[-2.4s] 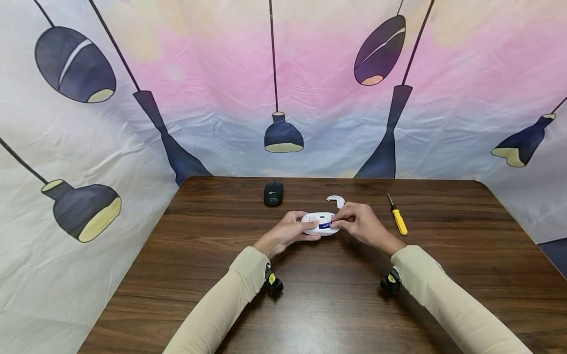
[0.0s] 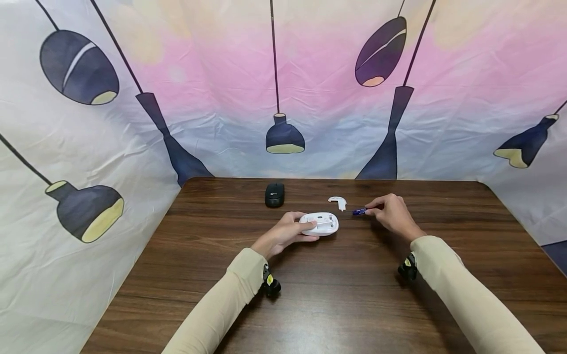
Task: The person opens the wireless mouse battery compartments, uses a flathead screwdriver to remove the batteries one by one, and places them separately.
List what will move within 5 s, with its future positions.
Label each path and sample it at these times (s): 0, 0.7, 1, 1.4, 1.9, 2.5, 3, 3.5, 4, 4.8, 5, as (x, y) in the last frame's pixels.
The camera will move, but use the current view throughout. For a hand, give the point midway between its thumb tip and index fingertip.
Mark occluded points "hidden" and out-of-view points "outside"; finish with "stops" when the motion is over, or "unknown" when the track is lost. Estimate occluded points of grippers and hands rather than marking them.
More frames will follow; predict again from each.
left hand: (309, 222) (308, 223) (308, 222) (309, 222) (309, 221) (313, 218) (316, 217) (314, 215) (311, 214) (294, 218) (285, 218)
right hand: (360, 210) (367, 211) (367, 211) (367, 211) (367, 211) (367, 207) (363, 205) (360, 206) (352, 206) (307, 214) (294, 217)

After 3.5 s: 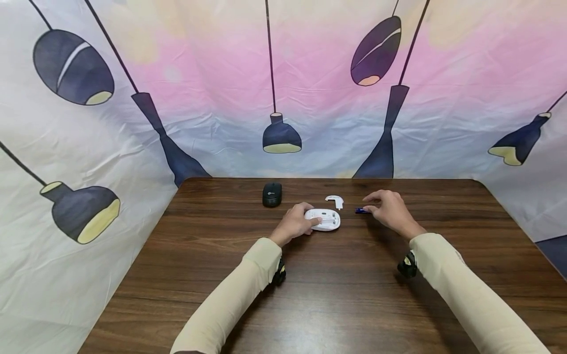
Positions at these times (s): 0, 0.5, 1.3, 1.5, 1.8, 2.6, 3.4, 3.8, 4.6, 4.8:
black wireless mouse: (272, 195) (272, 195) (272, 195) (272, 195) (272, 195) (271, 195) (271, 198) (271, 202) (272, 211) (273, 216)
left hand: (311, 215) (309, 213) (291, 217) (282, 217) (270, 212) (260, 198) (260, 202) (258, 204) (258, 213) (260, 218)
right hand: (357, 205) (349, 204) (304, 213) (291, 217) (277, 219) (273, 202) (268, 205) (267, 208) (267, 219) (268, 223)

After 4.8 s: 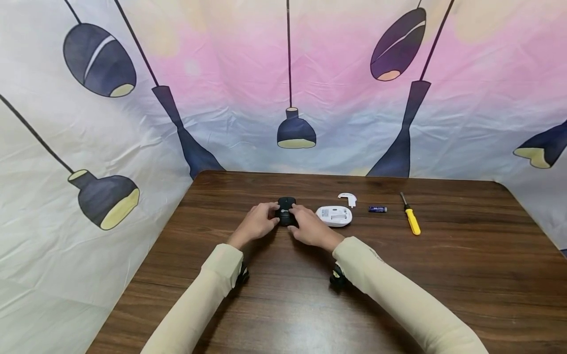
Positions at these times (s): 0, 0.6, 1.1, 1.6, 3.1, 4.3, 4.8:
black wireless mouse: (286, 211) (290, 223) (298, 232) (306, 240) (333, 247) stops
left hand: (273, 213) (279, 225) (287, 235) (295, 242) (321, 253) (321, 252) (323, 245)
right hand: (281, 218) (286, 228) (295, 236) (304, 244) (329, 251) (330, 250) (327, 244)

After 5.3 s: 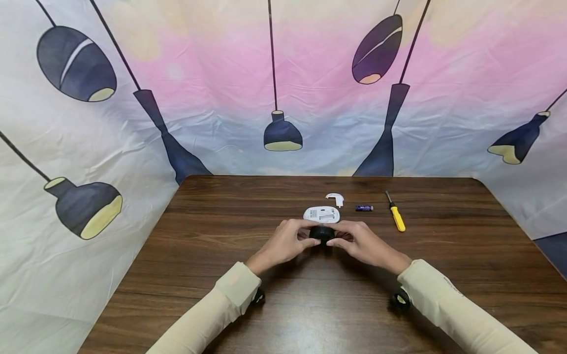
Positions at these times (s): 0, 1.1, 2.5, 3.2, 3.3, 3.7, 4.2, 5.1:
left hand: (315, 234) (314, 220) (312, 216) (313, 225) (313, 227) (313, 228) stops
right hand: (318, 235) (321, 222) (317, 223) (318, 223) (318, 222) (318, 221) (320, 222) (322, 215)

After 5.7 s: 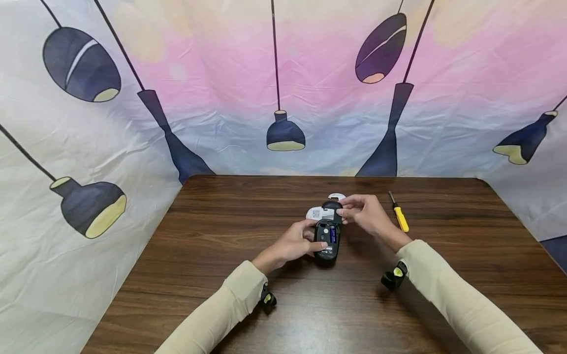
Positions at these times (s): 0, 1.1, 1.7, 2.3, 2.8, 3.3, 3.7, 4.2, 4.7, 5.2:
black wireless mouse: (327, 240) (323, 235) (322, 236) (323, 236) (322, 233) (322, 233) (322, 233) (321, 231) stops
black battery cover: (335, 207) (356, 228) stops
right hand: (331, 208) (352, 228) (351, 224) (350, 224) (354, 216) (371, 209) (385, 210) (392, 223) (394, 226) (398, 219)

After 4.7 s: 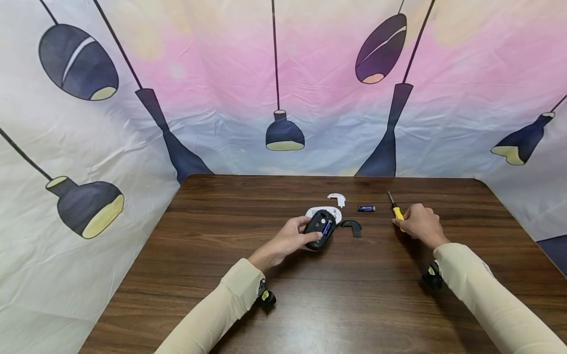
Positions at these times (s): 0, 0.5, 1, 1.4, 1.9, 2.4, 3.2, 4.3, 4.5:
yellow-handled screwdriver: (398, 212) (398, 207) (392, 200) (384, 196) (375, 196) (367, 197) (355, 207) (350, 213) (352, 212)
left hand: (313, 229) (314, 228) (312, 226) (310, 222) stops
right hand: (393, 226) (397, 219) (394, 208) (386, 202) (379, 197) (369, 194) (353, 203) (347, 211) (351, 210)

